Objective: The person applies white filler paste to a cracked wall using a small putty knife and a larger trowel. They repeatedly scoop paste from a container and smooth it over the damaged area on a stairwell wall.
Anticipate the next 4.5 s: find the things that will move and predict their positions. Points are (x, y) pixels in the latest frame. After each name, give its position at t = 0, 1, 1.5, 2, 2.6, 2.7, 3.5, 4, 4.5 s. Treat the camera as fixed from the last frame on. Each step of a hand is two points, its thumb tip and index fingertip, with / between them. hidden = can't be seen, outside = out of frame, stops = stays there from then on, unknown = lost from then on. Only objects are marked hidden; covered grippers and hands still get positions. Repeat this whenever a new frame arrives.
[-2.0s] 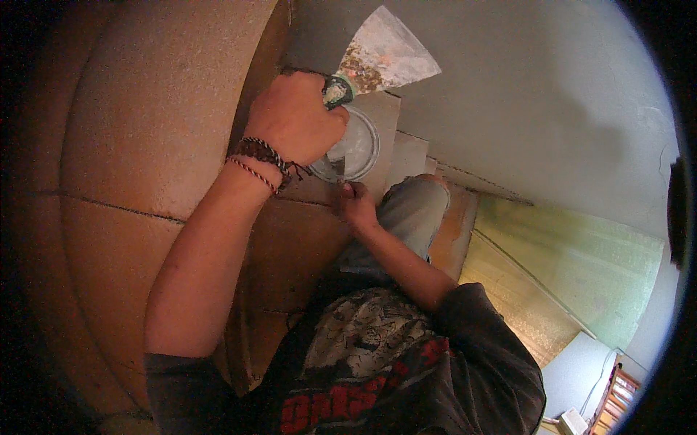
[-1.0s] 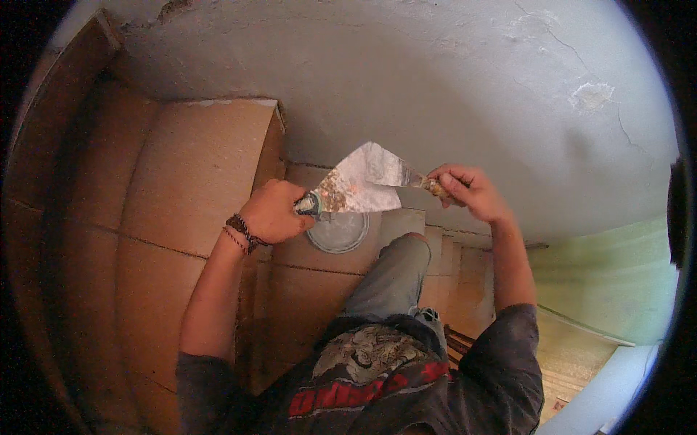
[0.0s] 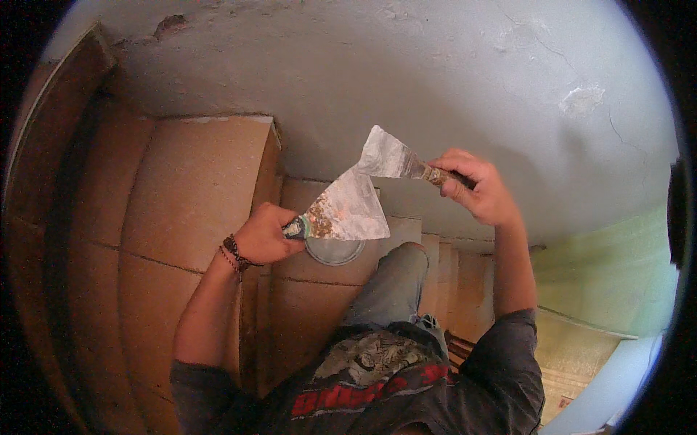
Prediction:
wide scraper with green and black handle: (330, 217) (330, 224) (331, 226) (329, 231) (319, 199) (309, 201) (308, 199) (283, 189) (269, 173)
narrow putty knife with wooden handle: (414, 166) (417, 199) (398, 220) (413, 225) (430, 222) (425, 219) (425, 192) (422, 179) (405, 187)
left hand: (300, 242)/(294, 234) (298, 249)/(294, 238) (294, 247)/(289, 238) (291, 248)/(286, 239) (303, 238)/(294, 236) (305, 239)/(299, 240) (321, 242)/(319, 242) (287, 236)/(285, 234) (262, 210)/(265, 209)
right hand: (440, 184)/(433, 171) (439, 206)/(441, 192) (420, 220)/(407, 219) (430, 221)/(425, 223) (448, 241)/(437, 231) (443, 237)/(433, 228) (443, 214)/(432, 209) (444, 210)/(428, 200) (413, 219)/(410, 204)

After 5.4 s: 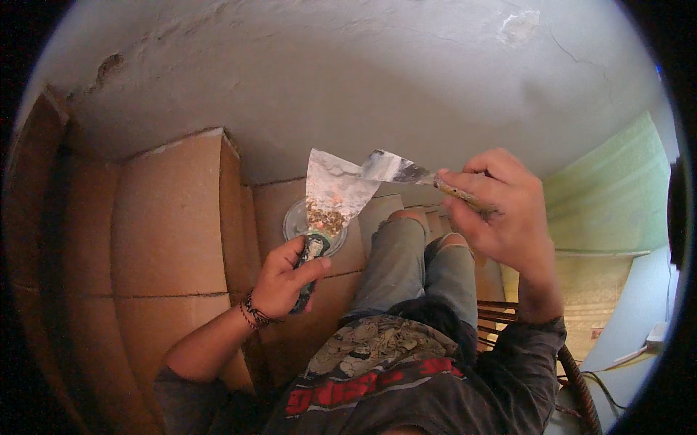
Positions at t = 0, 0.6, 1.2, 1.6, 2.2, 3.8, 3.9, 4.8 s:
wide scraper with green and black handle: (328, 213) (332, 209) (327, 199) (333, 195) (327, 197) (347, 216) (338, 216) (188, 204)
narrow putty knife with wooden handle: (419, 175) (436, 165) (402, 192) (409, 195) (410, 196) (410, 194) (407, 195) outside
left hand: (326, 261)/(323, 259) (332, 258)/(327, 258) (322, 249)/(310, 243) (314, 242)/(301, 233) (302, 238)/(292, 226) (342, 267)/(328, 267) (340, 266)/(327, 268) (232, 226)/(235, 233)
right hand: (457, 200)/(451, 177) (465, 183)/(460, 164) (435, 201)/(425, 204) (442, 207)/(428, 213) (444, 203)/(429, 215) (441, 202)/(428, 213) (440, 205)/(429, 217) (281, 20)/outside

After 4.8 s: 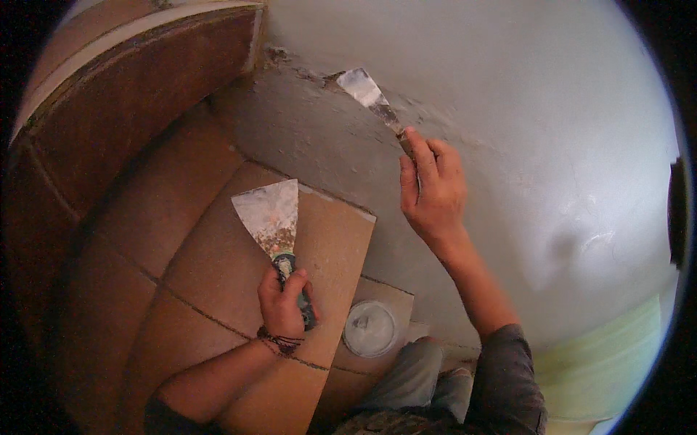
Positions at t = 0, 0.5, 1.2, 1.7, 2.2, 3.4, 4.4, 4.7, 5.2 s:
wide scraper with green and black handle: (276, 235) (274, 236) (275, 235) (279, 235) (277, 235) (281, 233) (284, 232) (285, 232) (352, 269)
narrow putty knife with wooden handle: (386, 114) (398, 109) (423, 60) (371, 49) (360, 8) (359, 54) (374, 25) (361, 31) (444, 178)
left hand: (302, 270)/(297, 275) (300, 269)/(297, 274) (300, 271)/(298, 274) (307, 270)/(303, 273) (303, 271)/(301, 272) (305, 268)/(303, 271) (309, 268)/(304, 271) (308, 268)/(304, 271) (350, 314)/(346, 313)
right hand: (409, 163)/(410, 129) (432, 151)/(416, 123) (479, 76)/(459, 48) (408, 9)/(381, 21) outside (395, 8)/(367, 31) outside outside/(367, 2) (485, 214)/(457, 202)

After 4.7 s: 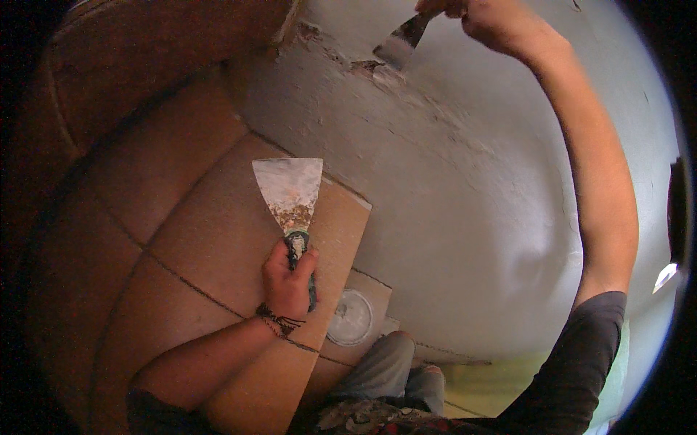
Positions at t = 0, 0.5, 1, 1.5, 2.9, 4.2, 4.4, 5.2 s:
wide scraper with green and black handle: (293, 211) (360, 254) (374, 344) (380, 357) (387, 334) (359, 290) (328, 260) (335, 242)
narrow putty knife with wooden handle: (412, 30) (461, 177) (453, 315) (459, 321) (456, 347) (467, 334) (465, 289) (443, 84)
left hand: (312, 250)/(307, 252) (354, 299)/(348, 299) (347, 381)/(340, 376) (348, 390)/(342, 385) (347, 360)/(347, 350) (314, 304)/(321, 296) (329, 295)/(323, 292) (343, 284)/(337, 282)
right hand: (450, 2)/(425, 7) (495, 213)/(467, 201) (470, 325)/(468, 306) (481, 325)/(480, 311) (482, 359)/(464, 377) (494, 344)/(469, 356) (486, 321)/(474, 304) (474, 56)/(478, 69)

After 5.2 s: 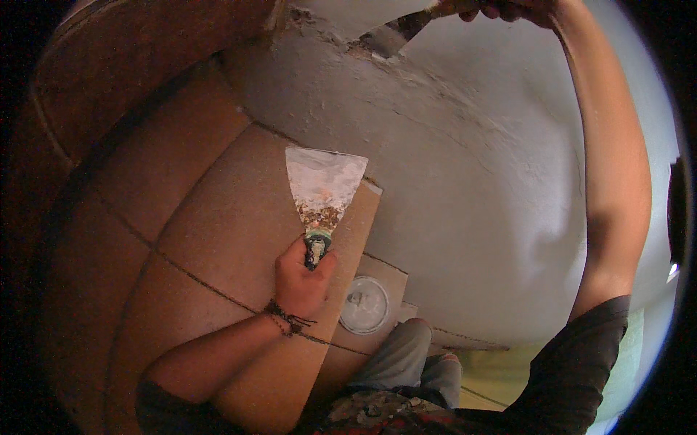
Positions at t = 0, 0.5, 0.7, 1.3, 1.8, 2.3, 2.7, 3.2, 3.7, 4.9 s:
narrow putty knife with wooden handle: (413, 23) (414, 17) (421, 7) (398, 18) (410, 10) (407, 38) (406, 8) (502, 18) (417, 119) (382, 151)
right hand: outside/(449, 4) outside outside outside outside (416, 8)/(432, 13) outside (521, 49)/(522, 34) (398, 158)/(424, 139) (375, 188)/(372, 177)

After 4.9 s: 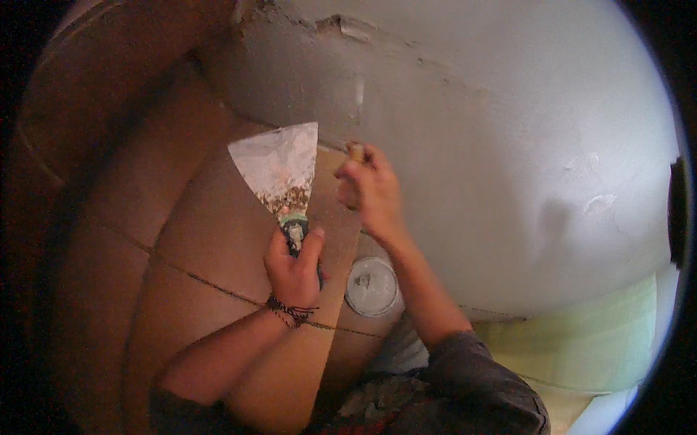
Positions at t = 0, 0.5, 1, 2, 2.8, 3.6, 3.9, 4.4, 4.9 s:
wide scraper with green and black handle: (285, 191) (261, 185) (255, 181) (285, 192) (288, 186) (282, 198) (348, 250) (354, 255) (355, 252)
narrow putty knife with wooden handle: (357, 122) (411, 232) (387, 268) (367, 269) (362, 272) (392, 272) (436, 248) (418, 241) (436, 235)
left hand: (317, 230)/(311, 235) (290, 231)/(279, 237) (282, 231)/(273, 229) (304, 227)/(299, 232) (305, 226)/(299, 223) (297, 238)/(288, 243) (335, 283)/(330, 279) stops
right hand: (354, 161)/(352, 151) (437, 249)/(409, 253) (402, 265)/(402, 267) (378, 265)/(379, 265) (375, 270)/(375, 268) (403, 268)/(394, 271) (445, 248)/(431, 247) (434, 238)/(431, 239) (454, 240)/(456, 234)

